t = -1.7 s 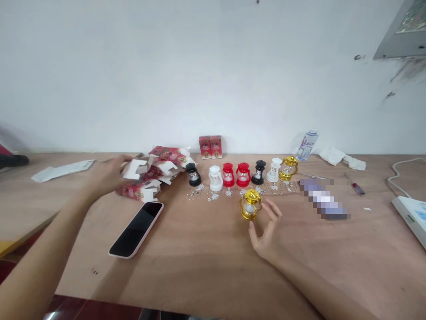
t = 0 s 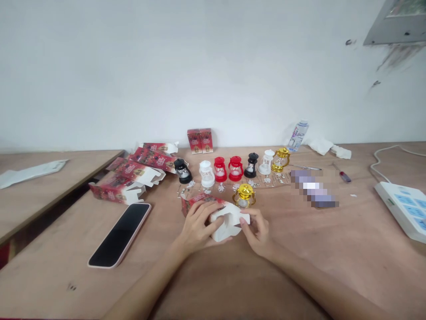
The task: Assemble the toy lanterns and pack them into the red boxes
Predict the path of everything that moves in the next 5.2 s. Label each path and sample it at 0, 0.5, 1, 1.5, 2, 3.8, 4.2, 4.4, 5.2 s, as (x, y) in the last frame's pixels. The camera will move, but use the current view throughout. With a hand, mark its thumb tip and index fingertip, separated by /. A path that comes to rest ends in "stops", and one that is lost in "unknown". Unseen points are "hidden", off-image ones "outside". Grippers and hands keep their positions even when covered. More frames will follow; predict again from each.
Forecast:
gold toy lantern: (244, 196) (244, 196) (244, 196) (244, 196) (244, 196) hidden (236, 181) (229, 189) (231, 208)
red cardboard lantern box: (210, 213) (206, 216) (207, 215) (210, 212) (216, 220) hidden (213, 212) (216, 214) (222, 211)
left hand: (229, 233)/(224, 221) (223, 227)/(227, 222) (232, 232)/(230, 224) (230, 231)/(234, 219) (232, 247)/(233, 235) unknown
right hand: (242, 221)/(239, 214) (244, 225)/(234, 221) (232, 226)/(234, 220) (234, 222)/(237, 217) (231, 242)/(229, 214) unknown

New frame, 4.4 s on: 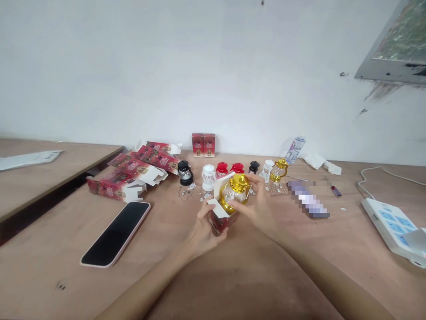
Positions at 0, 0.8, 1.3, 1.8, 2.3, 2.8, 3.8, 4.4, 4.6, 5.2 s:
gold toy lantern: (235, 193) (235, 212) hidden hidden hidden hidden hidden hidden hidden hidden
red cardboard lantern box: (222, 216) (231, 212) (230, 219) (228, 218) (232, 216) (230, 141) (221, 145) stops
gold toy lantern: (279, 172) (279, 172) (279, 172) (279, 172) (279, 172) (279, 172) (279, 172) (308, 163) (246, 214) (221, 228)
left hand: (225, 228)/(216, 206) (221, 234)/(230, 209) (223, 236)/(229, 209) (227, 232)/(217, 196) (233, 240)/(221, 197) (231, 241)/(234, 220) (228, 232)/(234, 219) (229, 232)/(234, 214) (238, 241)/(233, 205) (223, 228)/(225, 214)
right hand: (231, 201)/(244, 178) (248, 193)/(235, 195) (234, 213)/(224, 189) (231, 210)/(218, 199) (242, 219)/(228, 202) (232, 145)/(233, 129) (283, 161)/(282, 154) (313, 158)/(305, 157) (253, 201)/(239, 196) (282, 187)/(277, 180)

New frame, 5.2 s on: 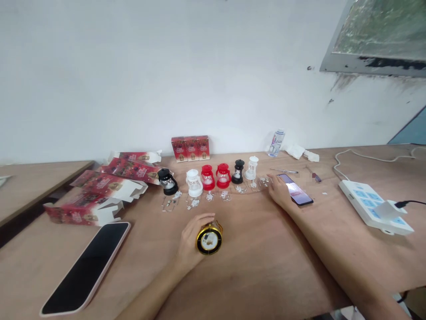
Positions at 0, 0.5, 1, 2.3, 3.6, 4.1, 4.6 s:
gold toy lantern: (210, 237) (200, 228) (198, 220) (208, 225) stops
bent wire lantern handle: hidden (264, 191) (231, 229) (229, 233) stops
left hand: (213, 236)/(213, 221) (207, 225)/(200, 211) (205, 221)/(195, 209) (208, 228)/(208, 215) stops
right hand: (268, 182)/(263, 176) (267, 194)/(260, 188) (235, 227)/(225, 220) (233, 223)/(228, 222) (233, 218)/(229, 218) (226, 214)/(226, 219) (213, 219)/(211, 222)

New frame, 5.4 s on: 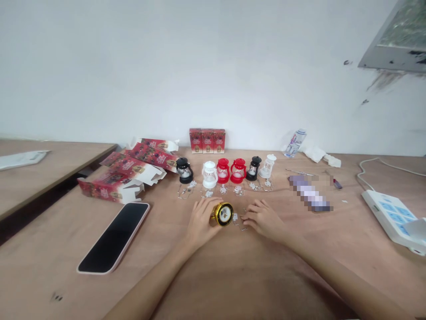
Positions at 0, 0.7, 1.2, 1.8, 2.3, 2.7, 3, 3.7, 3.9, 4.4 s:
small white battery cover: (235, 217) (235, 217) (235, 217) (235, 217) (237, 213) (239, 210) (237, 208) (236, 216) (237, 220) (240, 223)
right hand: (244, 220)/(243, 220) (228, 211)/(228, 213) (230, 206)/(231, 201) (235, 218)/(234, 221) (237, 216)/(238, 220) (239, 205)/(233, 205) (237, 206)/(233, 204) (237, 211)/(234, 217) (237, 211)/(236, 221) (234, 225)/(238, 231)

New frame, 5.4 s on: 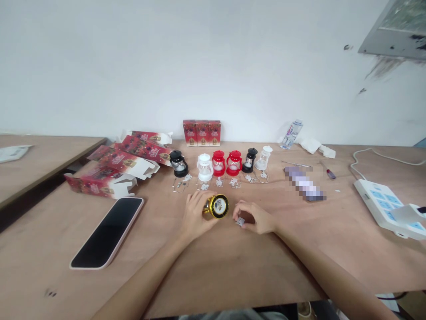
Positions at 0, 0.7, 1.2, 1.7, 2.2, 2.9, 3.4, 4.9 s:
gold toy lantern: (217, 206) (216, 205) (213, 203) (211, 204) (212, 205) (213, 202) (209, 197) (214, 203)
small white battery cover: (240, 220) (241, 208) (229, 198) (214, 203) (215, 204) (215, 200) (209, 196) (216, 204)
bent wire lantern handle: hidden (228, 215) (224, 235) stops
left hand: (217, 211)/(218, 198) (217, 211)/(217, 198) (213, 210)/(213, 196) (216, 209)/(215, 196) (217, 210)/(215, 197) (215, 207)/(210, 191) (211, 205)/(206, 195) (215, 207)/(216, 205)
right hand: (244, 226)/(237, 223) (239, 215)/(235, 202) (228, 202)/(229, 194) (225, 213)/(212, 211) (224, 213)/(213, 213) (225, 203)/(226, 193) (240, 204)/(239, 203) (222, 198)/(215, 202)

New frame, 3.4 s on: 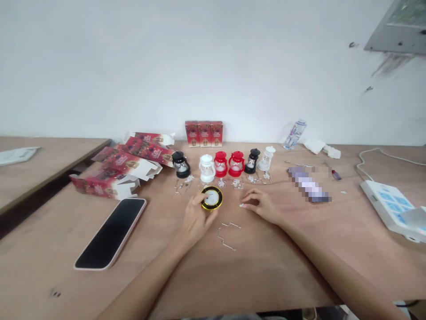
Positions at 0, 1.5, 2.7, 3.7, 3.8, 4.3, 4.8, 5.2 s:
gold toy lantern: (212, 198) (217, 205) (218, 207) (216, 203) (215, 202) (198, 195) (203, 193) (213, 199)
small white battery cover: (212, 197) (218, 205) (218, 207) (217, 202) (216, 201) hidden hidden hidden
bent wire lantern handle: (228, 236) (228, 236) (228, 236) (229, 244) (230, 243) (231, 241) (231, 207) (242, 203)
left hand: (214, 206)/(209, 196) (218, 209)/(219, 207) (219, 209)/(219, 207) (213, 208)/(214, 206) (213, 208)/(213, 204) (192, 184)/(193, 184) (194, 187)/(196, 187) (207, 191)/(203, 195)
right hand: (243, 205)/(242, 204) (225, 199)/(217, 204) (226, 203)/(221, 206) (226, 229)/(226, 232) (227, 226)/(227, 229) (228, 223)/(229, 228) (238, 202)/(233, 197) (242, 198)/(241, 199)

